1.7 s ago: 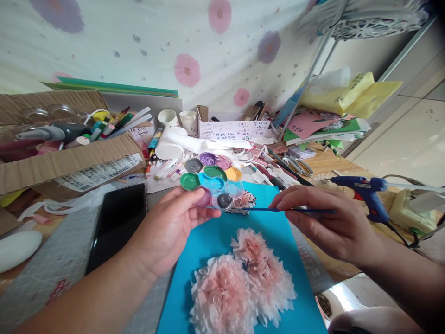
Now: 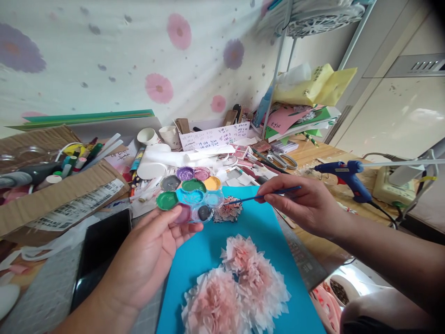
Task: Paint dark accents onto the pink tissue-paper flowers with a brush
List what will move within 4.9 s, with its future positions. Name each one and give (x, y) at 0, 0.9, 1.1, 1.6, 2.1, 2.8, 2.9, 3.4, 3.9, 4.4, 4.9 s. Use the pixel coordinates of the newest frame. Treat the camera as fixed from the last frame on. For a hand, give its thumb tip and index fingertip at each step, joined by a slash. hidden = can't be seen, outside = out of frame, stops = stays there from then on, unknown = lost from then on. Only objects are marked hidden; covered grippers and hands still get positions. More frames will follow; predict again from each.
thin blue paintbrush: (261, 197) (275, 185) (267, 193) (259, 195) (262, 191) (259, 199) (259, 199) (259, 202) (260, 198) (257, 201) (261, 202)
right hand: (265, 196)/(262, 199) (279, 182)/(280, 185) (267, 190)/(266, 194) (260, 193)/(259, 198) (260, 191)/(259, 197) (261, 198)/(257, 202) (260, 199)/(256, 203) (261, 203)/(256, 208) (258, 199)/(254, 204) (259, 200)/(255, 205) (265, 202)/(260, 206)

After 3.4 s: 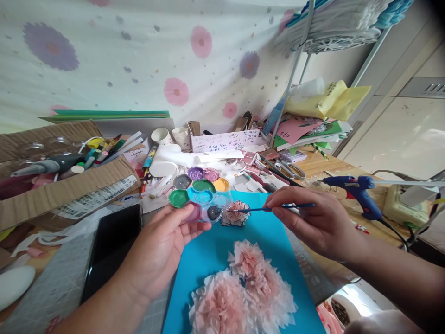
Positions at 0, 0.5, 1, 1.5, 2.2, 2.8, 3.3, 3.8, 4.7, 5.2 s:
thin blue paintbrush: (273, 208) (273, 204) (269, 207) (274, 208) (273, 224) (276, 226) (283, 221) (291, 198) (288, 201) (286, 201)
right hand: (274, 209)/(269, 213) (271, 205)/(267, 209) (272, 207)/(268, 210) (278, 208)/(273, 212) (270, 227)/(267, 228) (274, 228)/(271, 232) (283, 222)/(278, 228) (290, 198)/(291, 201) (285, 203)/(285, 207) (283, 203)/(283, 207)

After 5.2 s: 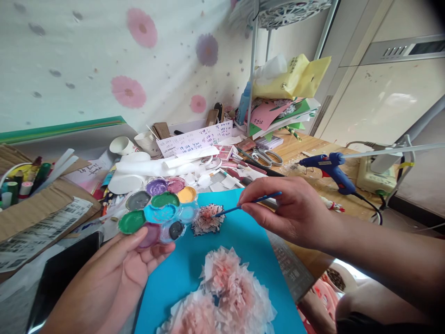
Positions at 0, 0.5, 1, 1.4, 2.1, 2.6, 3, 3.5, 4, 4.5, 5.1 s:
thin blue paintbrush: (247, 204) (244, 208) (244, 202) (243, 203) (247, 205) (252, 193) (236, 205) (247, 192) (241, 199) stops
right hand: (244, 206)/(244, 212) (244, 209)/(242, 215) (247, 202)/(242, 208) (246, 205)/(241, 211) (252, 207)/(244, 213) (254, 194)/(256, 198) (237, 205)/(241, 208) (248, 191)/(249, 195) (243, 199)/(241, 205) stops

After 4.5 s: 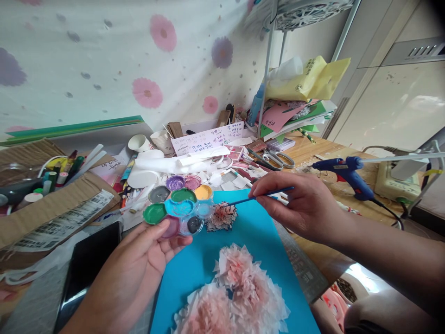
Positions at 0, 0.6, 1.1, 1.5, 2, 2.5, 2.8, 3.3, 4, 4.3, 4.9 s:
multicolor paint pot palette: (179, 207) (180, 207) (180, 207) (179, 207) (186, 210) (188, 216) (182, 217) (176, 211) (182, 213) stops
thin blue paintbrush: (257, 198) (255, 199) (255, 199) (256, 198) (292, 180) (273, 223) (279, 215) (311, 245) (276, 230) (275, 227) (267, 224)
left hand: (174, 220)/(172, 215) (175, 219)/(174, 213) (176, 219)/(173, 215) (177, 218)/(172, 217) (183, 222)/(179, 220) (181, 231)/(181, 228) (178, 225)/(175, 226) (173, 223)/(172, 223) (176, 222)/(178, 223) stops
right hand: (258, 196)/(256, 202) (257, 198)/(255, 204) (256, 198)/(253, 204) (260, 198)/(255, 204) (309, 178)/(312, 175) (278, 226)/(277, 224) (324, 196)/(322, 203) (339, 234)/(336, 228) (287, 220)/(287, 217) (283, 217)/(284, 215) (274, 215)/(276, 212)

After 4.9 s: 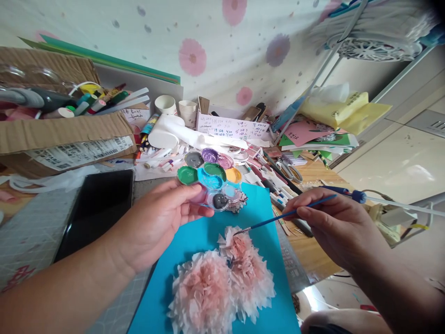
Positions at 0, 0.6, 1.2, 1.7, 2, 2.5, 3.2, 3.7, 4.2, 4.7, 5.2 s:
multicolor paint pot palette: (210, 180) (211, 180) (212, 178) (214, 178) (214, 177) (214, 178) (222, 189) (214, 182) stops
thin blue paintbrush: (285, 215) (288, 216) (293, 214) (294, 212) (289, 212) (292, 211) (301, 206) (296, 206) (286, 214) (288, 217) (288, 221)
left hand: (207, 185)/(204, 190) (207, 186)/(204, 189) (207, 185)/(202, 187) (210, 186)/(201, 185) (212, 186)/(202, 186) (209, 186)/(202, 188) (215, 198)/(213, 198) (209, 190)/(208, 189) stops
right hand: (296, 209)/(297, 207) (298, 212)/(298, 210) (298, 210)/(301, 211) (297, 208)/(302, 209) (294, 207)/(299, 207) (295, 209)/(300, 207) (308, 207)/(313, 206) (313, 194)/(312, 200) (294, 208)/(295, 211) (291, 212)/(295, 216) (294, 217)/(297, 220)

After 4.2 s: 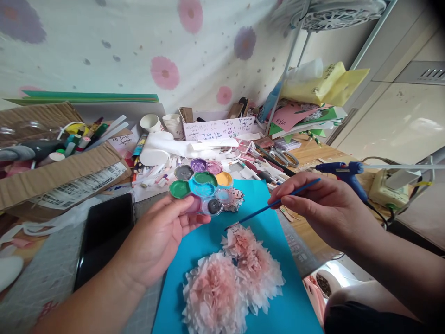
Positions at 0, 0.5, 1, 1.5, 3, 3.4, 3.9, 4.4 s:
thin blue paintbrush: (273, 204) (275, 207) (275, 211) (274, 216) (282, 203) (278, 205) (276, 207) (277, 203)
right hand: (279, 197)/(281, 200) (277, 202)/(281, 205) (280, 206)/(283, 208) (278, 208)/(281, 211) (286, 198)/(285, 200) (283, 201)/(282, 203) (282, 203)/(283, 206) (278, 198)/(279, 200)

